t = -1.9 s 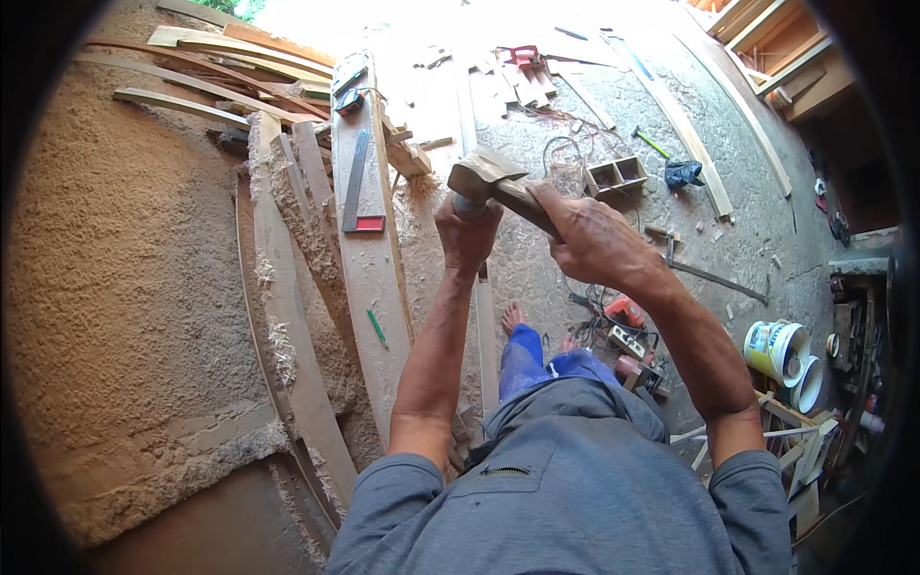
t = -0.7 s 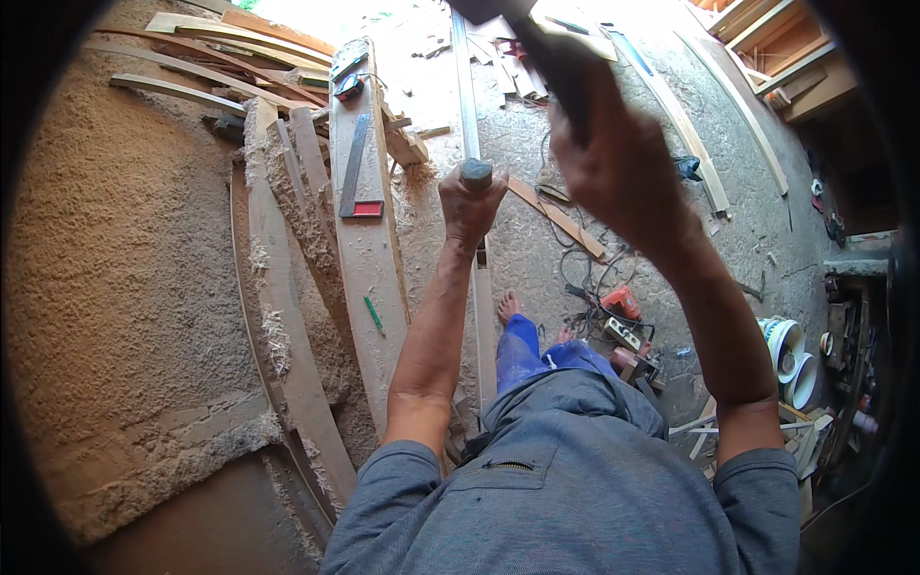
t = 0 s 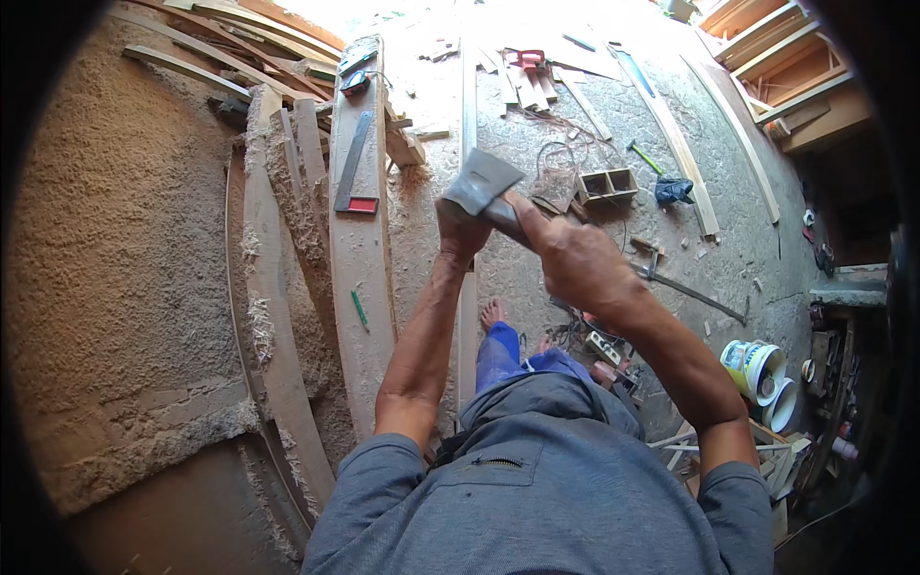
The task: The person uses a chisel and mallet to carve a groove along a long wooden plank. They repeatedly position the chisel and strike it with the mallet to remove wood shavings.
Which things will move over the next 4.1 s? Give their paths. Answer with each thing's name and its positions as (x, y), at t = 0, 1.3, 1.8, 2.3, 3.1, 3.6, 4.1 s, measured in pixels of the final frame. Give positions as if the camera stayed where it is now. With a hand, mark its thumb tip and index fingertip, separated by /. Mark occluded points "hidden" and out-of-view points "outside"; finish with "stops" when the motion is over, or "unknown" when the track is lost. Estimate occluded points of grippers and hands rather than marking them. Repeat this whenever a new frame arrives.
wood-handled chisel: hidden (472, 149) (503, 196) (469, 163) (425, 162) (456, 164) (476, 159)
wood-handled hatchet used as a mallet: (506, 213) (607, 351) (610, 366) (601, 341) stops
left hand: (503, 201)/(488, 200) (486, 157)/(480, 158) (535, 171)/(520, 176) (502, 158)/(482, 165) (457, 144)/(443, 158) (488, 157)/(471, 166) (497, 158)/(482, 158)
right hand: (558, 233)/(549, 184) (597, 372)/(605, 350) (598, 385)/(605, 371) (592, 357)/(598, 339) (592, 367)/(597, 351) stops

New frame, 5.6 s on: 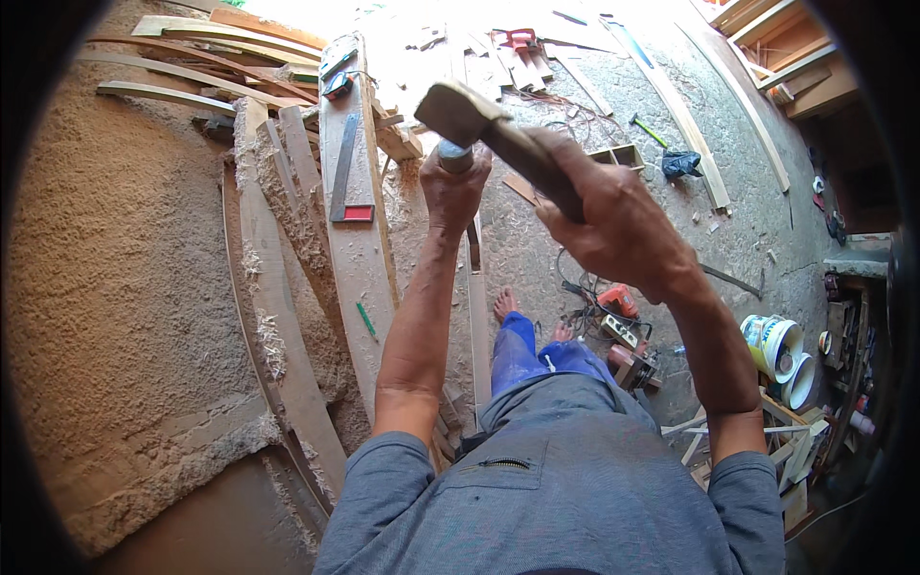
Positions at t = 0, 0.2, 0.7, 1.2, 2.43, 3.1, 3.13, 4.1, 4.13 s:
wood-handled chisel: (456, 158) (458, 160) (457, 152) hidden hidden (475, 226) (482, 233) (463, 160) (466, 167)
wood-handled hatchet used as a mallet: (517, 148) (699, 109) (538, 122) (517, 211) (515, 206) (534, 224) (547, 233) (658, 52) (747, 20)
left hand: (492, 156)/(477, 155) (487, 154)/(474, 164) (489, 155)/(474, 158) (512, 201)/(490, 170) (509, 193)/(488, 187) (505, 207)/(489, 202) (511, 221)/(497, 212) (483, 169)/(470, 170) (486, 173)/(473, 173)
right hand: (553, 198)/(541, 129) (601, 39)/outside (559, 182)/(555, 96) (561, 252)/(535, 193) (561, 241)/(539, 194) (574, 255)/(557, 202) (581, 277)/(565, 219) (629, 138)/(631, 45) (671, 85)/(680, 1)

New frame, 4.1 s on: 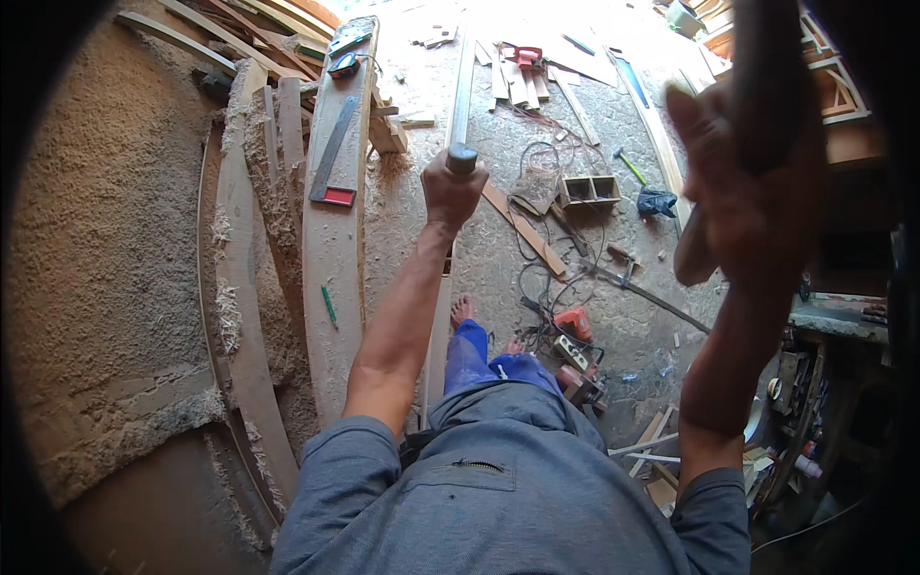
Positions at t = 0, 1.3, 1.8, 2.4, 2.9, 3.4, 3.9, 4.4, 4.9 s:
wood-handled chisel: (461, 161) (449, 141) (459, 201) (456, 134) (444, 154) (440, 208) (409, 203) (440, 189) (429, 184)
wood-handled hatchet used as a mallet: (762, 86) (580, 110) (540, 218) (588, 380) (578, 410) (572, 396) (567, 352) (561, 359) (540, 165)
left hand: (479, 170)/(466, 168) (465, 151)/(455, 152) (479, 187)/(459, 182) (469, 145)/(467, 152) (462, 146)/(457, 151) (457, 216)/(438, 210) (442, 192)/(428, 198) (470, 190)/(453, 194) (459, 184)/(444, 189)
right hand: (682, 123)/(710, 59) (567, 183)/(580, 109) (555, 253)/(554, 204) (575, 395)/(582, 382) (563, 434)/(572, 424) (561, 418)/(571, 408) (556, 373)/(564, 359) (550, 376)/(560, 360) (518, 225)/(546, 154)

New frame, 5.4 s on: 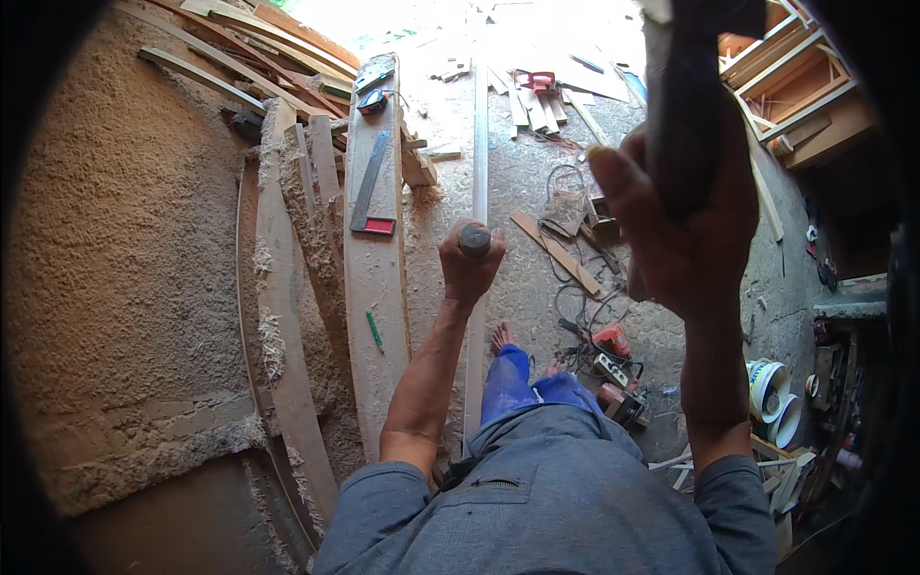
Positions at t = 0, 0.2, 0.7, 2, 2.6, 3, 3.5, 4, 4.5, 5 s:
wood-handled chisel: (474, 240) (483, 237) (495, 286) (421, 218) (458, 244) (504, 250) (503, 255) (503, 259) (502, 263) (483, 197)
wood-handled hatchet used as a mallet: (684, 101) (525, 218) (594, 308) (606, 343) (594, 337) (590, 308) (551, 278) (541, 276) (592, 314) (598, 332)
left hand: (499, 235)/(484, 235) (511, 237)/(498, 232) (528, 272)/(513, 276) (440, 189)/(424, 192) (487, 228)/(473, 233) (530, 251)/(517, 249) (532, 254)/(525, 236) (532, 253)/(519, 244) (527, 252)/(514, 259) (523, 183)/(503, 189)
right hand: (594, 159)/(624, 98) (561, 256)/(555, 201) (586, 344)/(597, 299) (592, 362)/(599, 337) (580, 357)/(590, 332) (579, 341)/(594, 296) (573, 317)/(565, 265) (579, 327)/(572, 279) (585, 345)/(595, 307) (593, 356)/(597, 331)

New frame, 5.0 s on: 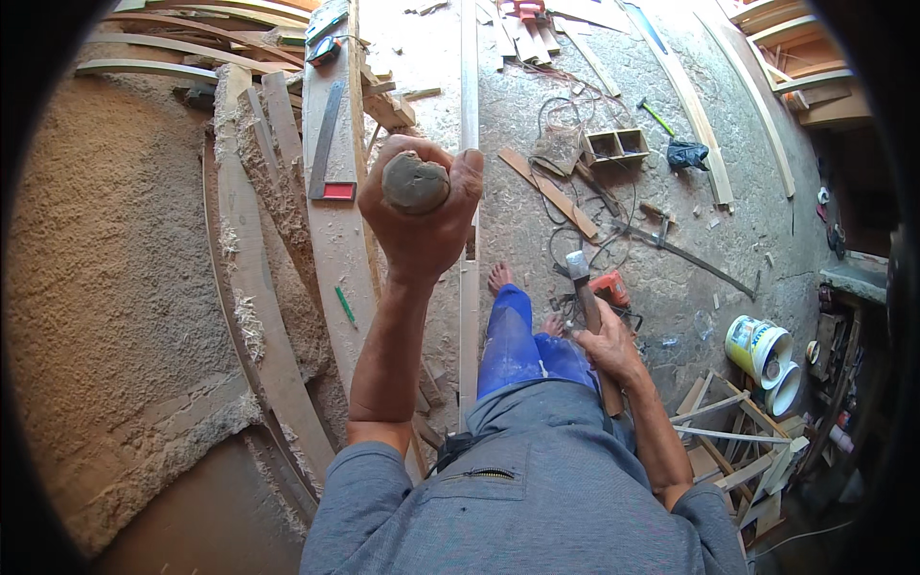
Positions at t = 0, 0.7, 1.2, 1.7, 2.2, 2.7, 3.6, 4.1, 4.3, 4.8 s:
wood-handled chisel: (417, 184) (505, 164) (487, 149) (472, 138) (450, 134) (468, 134) (479, 259) (460, 170) (443, 171) (472, 159)
wood-handled hatchet used as a mallet: (588, 305) (588, 288) (511, 202) (564, 61) (658, 68) (630, 47) (596, 244) (593, 296) (590, 300) (594, 287)
left hand: (472, 157)/(443, 169) (530, 158)/(507, 162) (508, 176)/(497, 162) (503, 143)/(488, 139) (474, 139)/(465, 143) (488, 145)/(483, 148) (520, 254)/(500, 255) (522, 164)/(492, 170) (494, 163)/(471, 173) (510, 158)/(492, 167)
right hand: (581, 334)/(587, 302) (576, 319)/(586, 281) (562, 244)/(533, 181) (557, 135)/(549, 93) outside (610, 85)/(601, 48) (585, 280)/(590, 241) (580, 325)/(591, 297) (577, 330)/(586, 298) (579, 321)/(593, 280)

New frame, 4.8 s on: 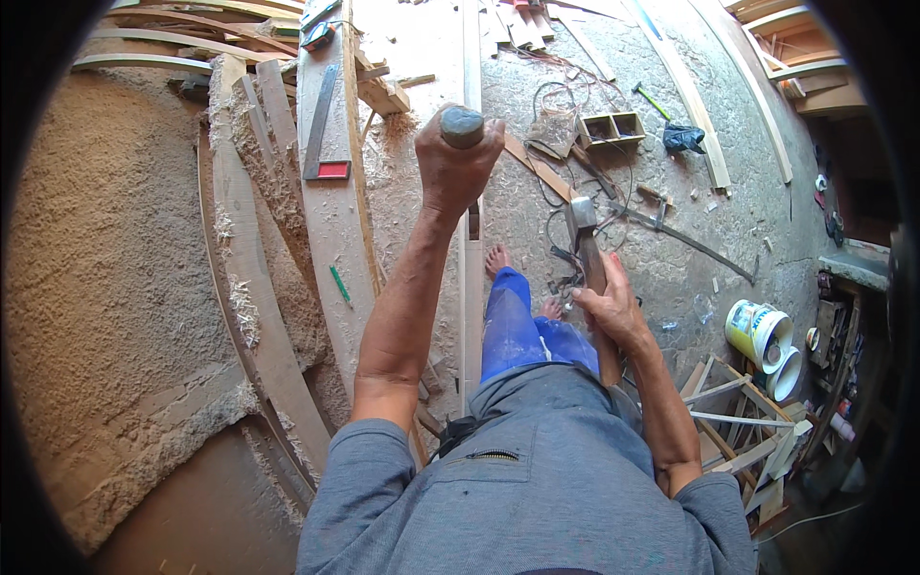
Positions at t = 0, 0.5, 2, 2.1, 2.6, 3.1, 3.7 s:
wood-handled chisel: (461, 128) hidden (461, 120) (455, 134) (465, 211) (470, 132) (420, 179)
wood-handled hatchet used as a mallet: (591, 259) (503, 187) (597, 117) hidden (589, 236) (614, 291) (602, 296)
left hand: (499, 125)/(482, 135) (506, 174)/(486, 153) (491, 128)/(475, 126) (480, 136)/(464, 134) (488, 189)/(466, 191) (501, 142)/(491, 143) (461, 164)/(443, 175)
right hand: (577, 293)/(590, 252) (560, 240)/(532, 173) (601, 207)/(613, 85) unknown

